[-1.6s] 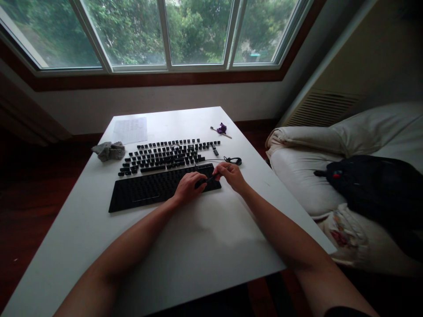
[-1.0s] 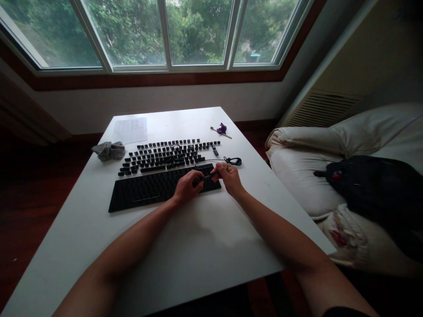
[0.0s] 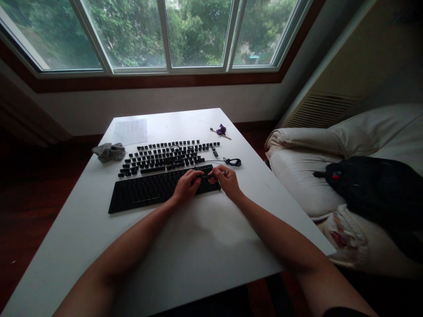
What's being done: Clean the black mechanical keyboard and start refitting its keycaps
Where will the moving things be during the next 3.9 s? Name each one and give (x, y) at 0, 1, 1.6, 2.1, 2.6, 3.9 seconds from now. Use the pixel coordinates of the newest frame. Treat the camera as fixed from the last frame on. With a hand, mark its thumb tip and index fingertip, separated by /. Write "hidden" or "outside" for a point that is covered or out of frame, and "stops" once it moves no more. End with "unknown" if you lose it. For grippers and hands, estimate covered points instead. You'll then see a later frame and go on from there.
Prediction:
wire keycap puller: (212, 175) (219, 180) (223, 180) (224, 181) (217, 176) (208, 158)
black keycap: (203, 175) (198, 165) (209, 158) stops
left hand: (200, 180)/(205, 175) (199, 168)/(202, 163) (212, 160)/(217, 154) (213, 160)/(216, 154) (203, 168)/(206, 164) (170, 198)/(173, 186)
right hand: (214, 168)/(212, 174) (215, 176)/(215, 180) (226, 170)/(224, 174) (226, 170)/(224, 172) (224, 168)/(220, 169) (218, 156)/(218, 156)

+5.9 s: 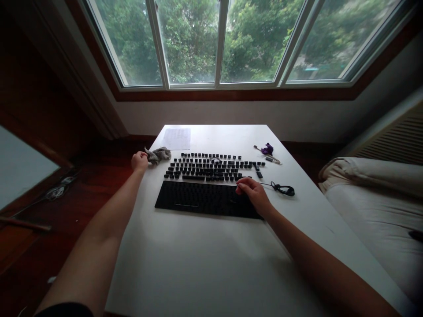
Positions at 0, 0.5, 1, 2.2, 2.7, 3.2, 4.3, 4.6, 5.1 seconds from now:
grey cleaning cloth: (158, 155) (160, 155) (170, 159) (198, 205) (219, 200) (218, 191) (215, 185) (217, 182) (215, 179)
left hand: (146, 157)/(149, 155) (154, 157)/(153, 156) (162, 149)/(161, 143) (202, 178)/(204, 172) (200, 171)/(208, 171) (202, 177)/(212, 180) (189, 165)/(195, 165) (192, 166)/(202, 165) (217, 182)/(221, 176)
right hand: (239, 183)/(238, 184) (210, 202)/(209, 201) (207, 186)/(205, 179) (218, 197)/(204, 195) unknown

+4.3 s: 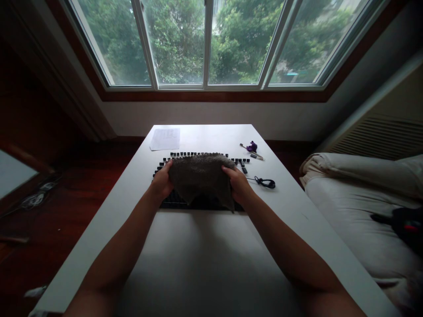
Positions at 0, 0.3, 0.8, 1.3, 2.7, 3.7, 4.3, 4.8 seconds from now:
grey cleaning cloth: (201, 180) (203, 177) (200, 174) (194, 179) (210, 186) (195, 187) (204, 188) (203, 179)
left hand: (173, 160)/(179, 160) (176, 161)/(185, 159) (197, 173)/(202, 168) (183, 167)/(186, 166) (201, 180)/(196, 177) (183, 165)/(184, 164) (197, 174)/(201, 177) (185, 172)/(187, 168)
right hand: (221, 166)/(220, 162) (224, 165)/(222, 161) (198, 188)/(199, 167) (204, 183)/(199, 172) (216, 173)/(220, 176) (197, 198)/(195, 192) (206, 178)/(204, 174) (214, 182)/(211, 182)

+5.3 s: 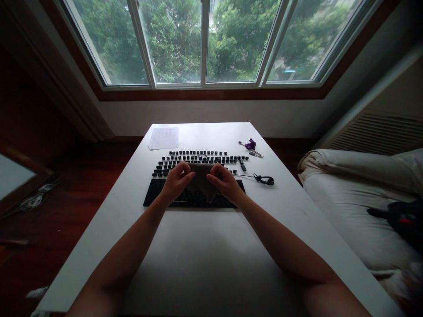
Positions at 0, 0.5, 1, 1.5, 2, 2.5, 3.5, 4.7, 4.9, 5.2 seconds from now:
grey cleaning cloth: (201, 182) (202, 184) (203, 186) (198, 184) (171, 174) (150, 179) (186, 181) (225, 184) (239, 186) (236, 183)
left hand: (194, 174)/(188, 175) (192, 172)/(191, 169) (198, 175)/(197, 173) (176, 178)/(178, 175) (147, 182)/(147, 185) (146, 183)/(146, 181) (145, 184)/(151, 178) (153, 185)/(154, 179) stops
right hand: (208, 177)/(212, 177) (208, 176)/(209, 173) (205, 179)/(203, 175) (196, 177)/(195, 174) (169, 171)/(167, 168) (148, 181)/(148, 178) (187, 182)/(185, 180) (231, 187)/(226, 184) (243, 188)/(240, 185) (240, 185)/(236, 180)

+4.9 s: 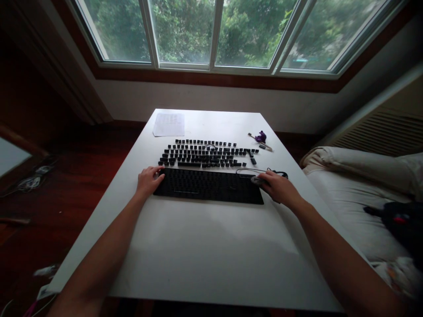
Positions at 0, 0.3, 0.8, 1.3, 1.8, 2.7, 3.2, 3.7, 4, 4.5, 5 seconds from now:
grey cleaning cloth: (256, 180) (255, 178) (259, 177) (242, 175) (180, 168) (203, 172) (251, 173) (219, 169) (182, 166) (165, 171) (178, 172)
left hand: (163, 175)/(163, 168) (163, 177)/(164, 169) (163, 176)/(164, 169) (160, 175)/(162, 169) (159, 175)/(160, 167) (159, 175)/(159, 168) (160, 175)/(160, 167) (160, 175)/(160, 166) stops
right hand: (261, 183)/(257, 180) (259, 180)/(254, 174) (263, 178)/(257, 174) (248, 177)/(240, 172) (184, 168)/(175, 166) (207, 172)/(200, 172) (254, 173)/(244, 171) (217, 161)/(212, 163) (178, 170)/(179, 168) (160, 167)/(162, 166) (174, 170)/(173, 167)

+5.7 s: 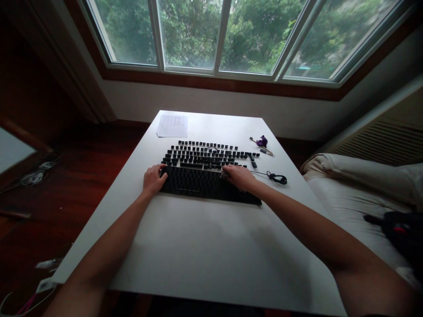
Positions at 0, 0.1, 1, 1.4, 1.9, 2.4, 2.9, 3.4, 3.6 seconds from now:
grey cleaning cloth: (226, 175) (233, 176) (173, 173) (168, 174) (194, 177) (241, 183) (238, 187) (170, 186) (169, 188)
left hand: (166, 173)/(166, 167) (165, 173)/(166, 167) (166, 177)/(167, 166) (166, 177)/(167, 166) (166, 177)/(168, 167) (167, 177)/(169, 168) (165, 180)/(167, 169) (167, 188)/(166, 168) (167, 189)/(169, 171)
right hand: (227, 177)/(225, 173) (235, 178)/(233, 174) (179, 172)/(174, 170) (170, 173)/(166, 172) (196, 176)/(192, 177) (248, 184)/(238, 182) (244, 190)/(238, 183) (174, 183)/(169, 181) (171, 183)/(166, 180)

